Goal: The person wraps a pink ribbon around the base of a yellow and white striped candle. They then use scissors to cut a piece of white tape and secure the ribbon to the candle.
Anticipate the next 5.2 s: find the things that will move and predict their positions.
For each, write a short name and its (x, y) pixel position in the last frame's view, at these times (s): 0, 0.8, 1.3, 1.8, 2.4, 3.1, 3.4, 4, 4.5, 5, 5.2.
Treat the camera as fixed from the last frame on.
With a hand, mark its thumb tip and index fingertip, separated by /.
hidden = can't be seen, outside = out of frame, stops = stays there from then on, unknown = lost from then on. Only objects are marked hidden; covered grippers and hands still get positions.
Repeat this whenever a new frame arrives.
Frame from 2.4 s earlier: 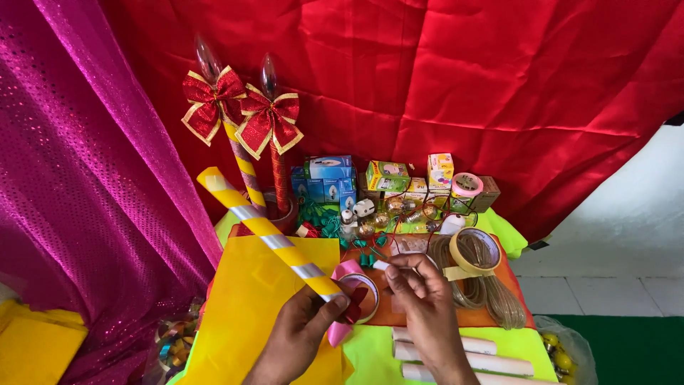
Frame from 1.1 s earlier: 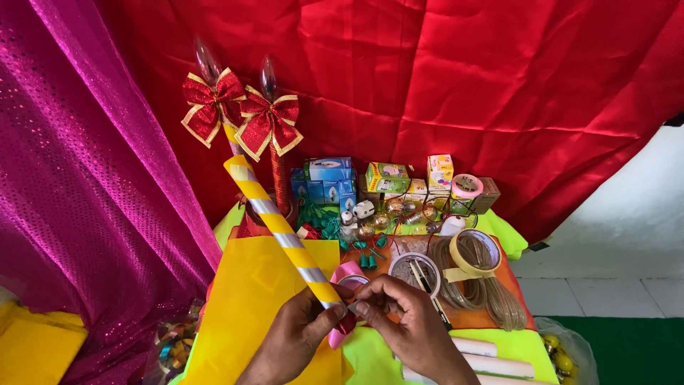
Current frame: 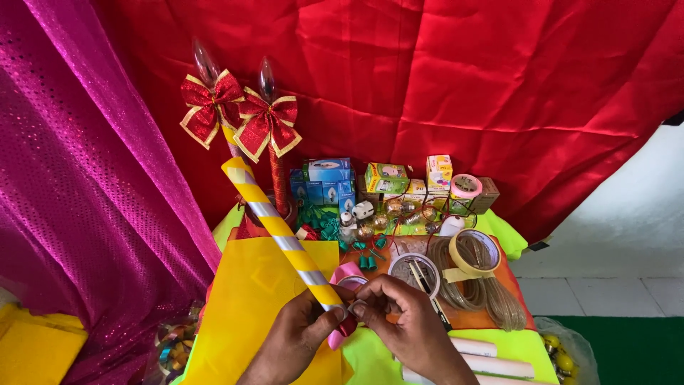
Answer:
left hand: (347, 309)/(351, 308) (347, 311)/(357, 289) (339, 302)/(351, 286) (344, 306)/(355, 288) (343, 306)/(355, 287) (343, 304)/(355, 285) (348, 307)/(359, 289) stops

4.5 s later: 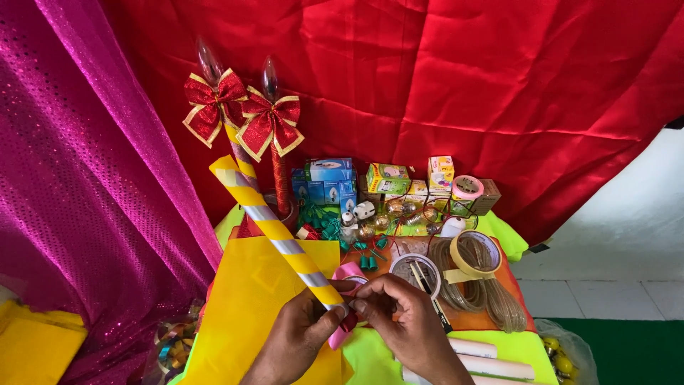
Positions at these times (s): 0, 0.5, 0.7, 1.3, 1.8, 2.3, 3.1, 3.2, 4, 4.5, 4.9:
right hand: (356, 302)/(357, 301) (356, 303)/(357, 301) (355, 303)/(356, 300) (355, 303)/(356, 300) (354, 305)/(355, 297) (353, 300)/(351, 298) (371, 299)/(354, 290) (368, 299)/(355, 293) (356, 298)/(351, 295) (362, 294)/(363, 286) (355, 301)/(357, 280)

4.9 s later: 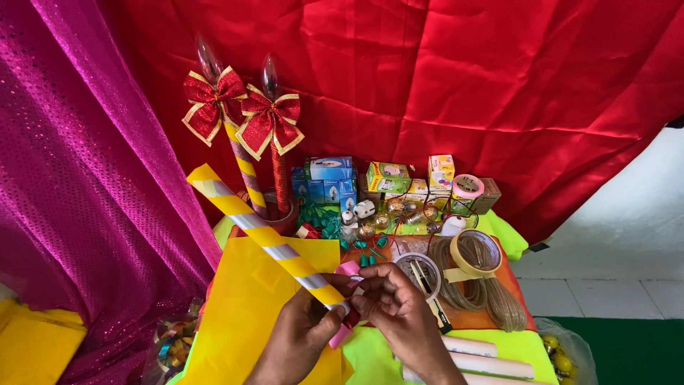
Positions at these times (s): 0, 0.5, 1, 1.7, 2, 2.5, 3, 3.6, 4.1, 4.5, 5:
small piece of white tape: (358, 292) (363, 298) (366, 297) (371, 299) (362, 303) (360, 294) (357, 297) (360, 292) (355, 295) hidden hidden
right hand: (355, 299)/(358, 278) (357, 303)/(358, 286) (360, 305)/(367, 278) (359, 302)/(362, 289) (364, 294)/(367, 286) (358, 301)/(362, 277) (366, 293)/(369, 277) (366, 290)/(371, 276) (363, 291)/(355, 288) (358, 304)/(354, 293) (351, 306)/(353, 290)

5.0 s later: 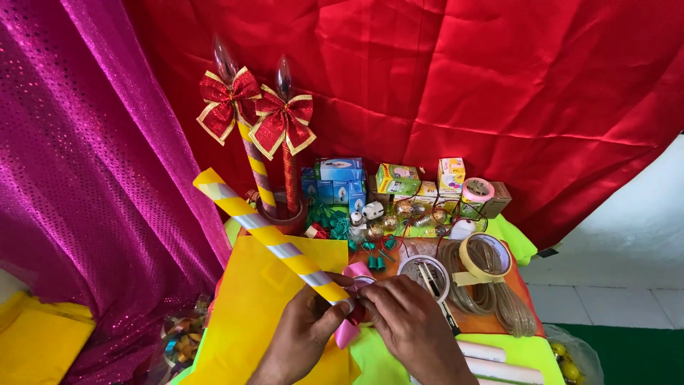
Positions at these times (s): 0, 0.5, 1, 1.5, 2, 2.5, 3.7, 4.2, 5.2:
left hand: (351, 301)/(355, 285) (354, 307)/(356, 289) (352, 310)/(355, 307) (353, 318)/(357, 307) (351, 305)/(351, 296) (357, 313)/(355, 308) (349, 313)/(355, 298) (349, 315)/(355, 304) (349, 322)/(352, 317)
right hand: (361, 307)/(363, 291) (361, 308)/(363, 297) (362, 304)/(365, 299) (363, 307)/(367, 302) (364, 313)/(365, 301) (364, 310)/(368, 306) (364, 303)/(370, 302) (360, 311)/(363, 298) (359, 315)/(361, 310)

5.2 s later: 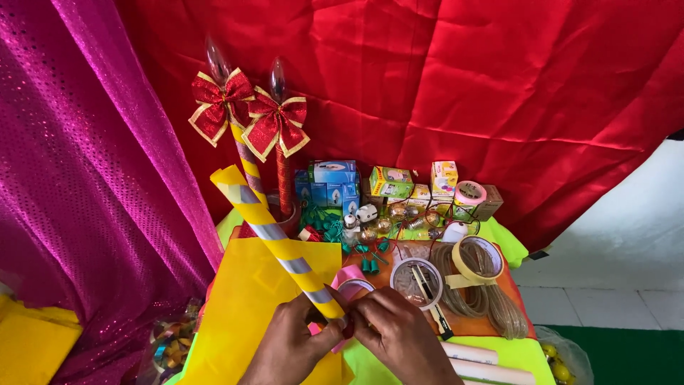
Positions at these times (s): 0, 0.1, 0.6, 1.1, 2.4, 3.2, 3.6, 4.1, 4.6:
yellow and white striped candle tube: (279, 245) (278, 245) (268, 245) (267, 245) (264, 250) (268, 253) (268, 262) (270, 250) (275, 250)
short dark pink-red ribbon: (348, 327) (348, 327) (351, 319) (351, 317) (354, 319) (360, 317) (363, 316) (359, 321) (358, 326)
left hand: (342, 325)/(344, 320) (340, 325)/(344, 320) (341, 315)/(348, 304) (344, 310)/(343, 299) (348, 313)/(348, 303) (352, 305)/(356, 302) (355, 311)/(359, 303) (350, 311)/(358, 303) (352, 316)/(353, 315)
right hand: (351, 318)/(354, 313) (352, 317)/(353, 312) (362, 305)/(358, 312) (368, 302)/(361, 304) (360, 307)/(357, 288) (367, 303)/(368, 289) (374, 300)/(373, 285) (369, 301)/(367, 280) (362, 310)/(361, 315)

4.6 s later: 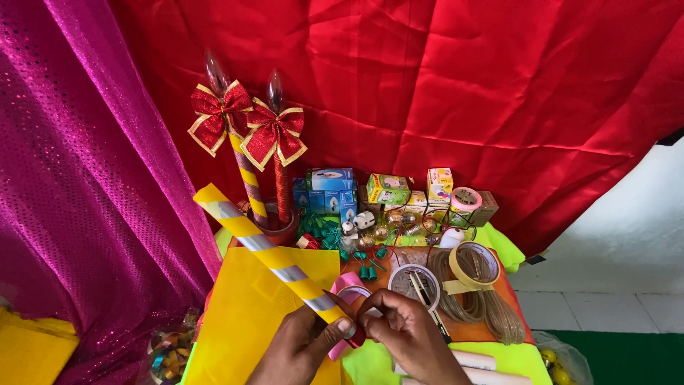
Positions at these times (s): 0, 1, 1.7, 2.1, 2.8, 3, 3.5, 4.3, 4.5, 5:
yellow and white striped candle tube: (274, 258) (263, 248) (264, 247) (270, 250) (268, 252) (254, 252) (255, 253) (268, 250) stops
small piece of white tape: (373, 313) (359, 310) (359, 309) (364, 311) (367, 308) (361, 303) (360, 302) hidden hidden hidden
short dark pink-red ribbon: (357, 333) (344, 326) (344, 327) (349, 329) (348, 330) (344, 321) (350, 321) (344, 330) stops
left hand: (350, 322)/(352, 322) (336, 310)/(339, 317) (337, 308)/(341, 320) (344, 313)/(343, 322) (340, 314)/(343, 318) (333, 304)/(340, 312) (337, 309)/(344, 314) (342, 316)/(343, 321) stops
right hand: (361, 316)/(359, 321) (355, 315)/(350, 315) (355, 312)/(352, 319) (360, 315)/(359, 320) (356, 312)/(351, 318) (356, 308)/(354, 313) (358, 307)/(356, 310) (351, 319)/(353, 314) stops

